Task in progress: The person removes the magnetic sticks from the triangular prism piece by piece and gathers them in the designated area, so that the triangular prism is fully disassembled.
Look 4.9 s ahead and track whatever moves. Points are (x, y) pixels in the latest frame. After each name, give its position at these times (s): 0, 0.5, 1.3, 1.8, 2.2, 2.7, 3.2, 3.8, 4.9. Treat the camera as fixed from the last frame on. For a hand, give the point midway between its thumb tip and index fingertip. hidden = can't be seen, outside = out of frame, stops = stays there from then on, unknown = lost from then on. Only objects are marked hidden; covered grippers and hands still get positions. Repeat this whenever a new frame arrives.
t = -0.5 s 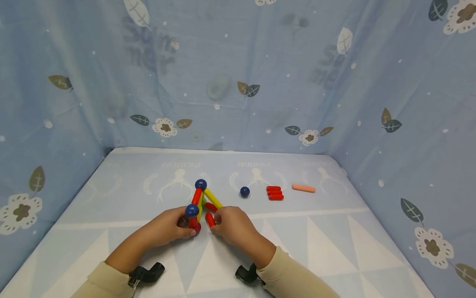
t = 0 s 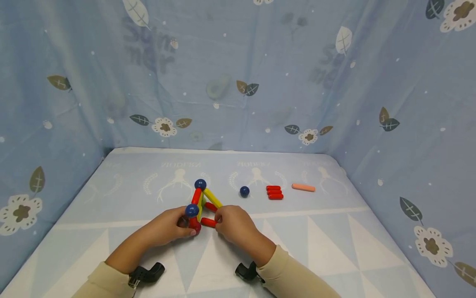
short red magnetic stick: (209, 223) (210, 225) (230, 214) (250, 206) (260, 204) (267, 203) (272, 202) (277, 201) (278, 203)
blue magnetic ball: hidden hidden (225, 212) (225, 212) (225, 212) (221, 217) stops
blue magnetic ball: (192, 211) (192, 211) (191, 210) (191, 210) (191, 209) (182, 194) (177, 195) stops
short red magnetic stick: (196, 197) (196, 197) (196, 196) (196, 196) (196, 196) (194, 187) (191, 188) stops
left hand: (194, 228) (194, 229) (193, 228) (193, 228) (194, 222) (186, 211) (182, 210) stops
right hand: (213, 228) (214, 227) (234, 214) (253, 207) (264, 205) (271, 205) (276, 204) (281, 202) (226, 213)

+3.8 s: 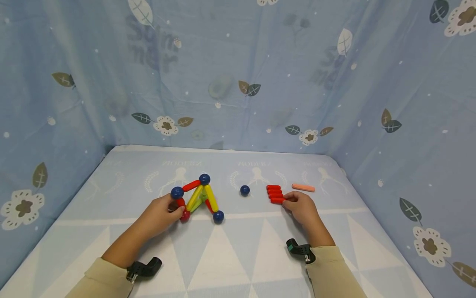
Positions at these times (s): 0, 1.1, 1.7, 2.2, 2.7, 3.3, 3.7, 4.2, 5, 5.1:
blue magnetic ball: (218, 217) (218, 216) (222, 208) (225, 199) (226, 201) (229, 201) (232, 204) (232, 207) (239, 202) (242, 200)
short red magnetic stick: (208, 205) (209, 205) (212, 203) (216, 208) (215, 209) (216, 210) (218, 212) stops
short red magnetic stick: (191, 185) (191, 185) (188, 183) (188, 193) stops
left hand: (182, 208) (182, 207) (182, 207) (176, 212) (171, 208) (179, 207) (178, 210) stops
right hand: (282, 201) (227, 211) (216, 210) (219, 198) (221, 198) (222, 202) (222, 207) (222, 212) (228, 204) (231, 202)

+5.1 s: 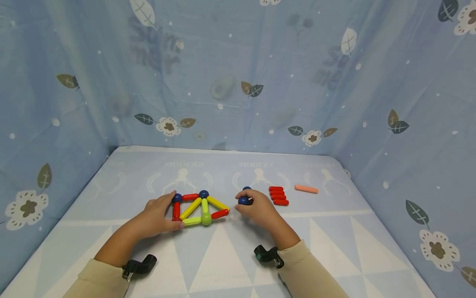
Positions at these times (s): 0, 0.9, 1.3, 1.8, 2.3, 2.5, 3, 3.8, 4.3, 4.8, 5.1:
blue magnetic ball: (244, 201) (254, 200) (252, 200) (257, 198) (257, 193) stops
right hand: (233, 203) (247, 200) (248, 201) (253, 198) (255, 192) (255, 192) (256, 191) (224, 212) (221, 218) stops

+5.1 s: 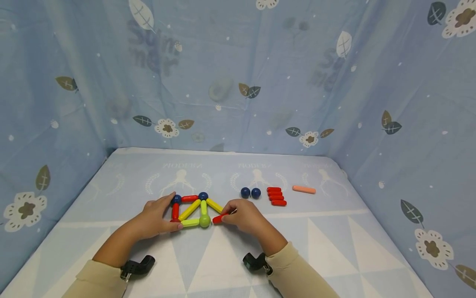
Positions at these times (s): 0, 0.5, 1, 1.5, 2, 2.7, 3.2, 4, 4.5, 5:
short red magnetic stick: (219, 219) (230, 211) (252, 206) (272, 206) (282, 209) stops
long yellow magnetic stick: (215, 206) (216, 207) (218, 208) (218, 208) (218, 208) (218, 209) (218, 209) (218, 211) (220, 211) (225, 209)
right hand: (219, 219) (229, 213) (253, 207) (274, 206) (284, 209) (285, 207) (285, 203) (227, 215) (223, 218) (229, 213)

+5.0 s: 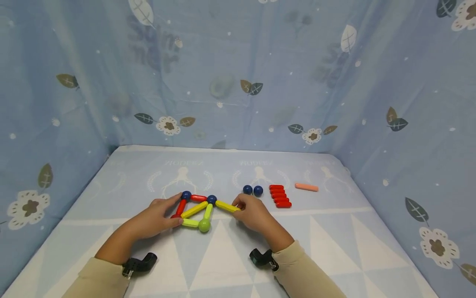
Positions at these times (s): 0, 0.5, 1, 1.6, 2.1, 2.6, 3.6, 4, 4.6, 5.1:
long yellow magnetic stick: (227, 207) (229, 205) (229, 207) (238, 199) (264, 187) (284, 188) (308, 192) stops
blue magnetic ball: (186, 195) (188, 194) (189, 193) (191, 192) (199, 195) (201, 195) (209, 199) (215, 201) (217, 203) (218, 207)
short red magnetic stick: (199, 198) (200, 198) (200, 197) (202, 197) (206, 203) (207, 204) (208, 210) (210, 212) (209, 215) (209, 218)
right hand: (231, 212) (233, 209) (233, 212) (243, 201) (268, 190) (290, 187) (316, 191) (320, 191) (261, 185) (213, 211)

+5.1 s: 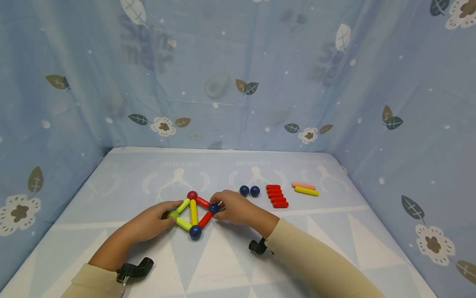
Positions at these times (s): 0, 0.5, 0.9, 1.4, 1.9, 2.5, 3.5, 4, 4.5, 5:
blue magnetic ball: (214, 209) (214, 208) (220, 207) (237, 204) (245, 201) (245, 200) (244, 204) stops
right hand: (209, 213) (205, 214) (212, 213) (231, 205) (241, 201) (241, 200) (204, 222) (203, 228) stops

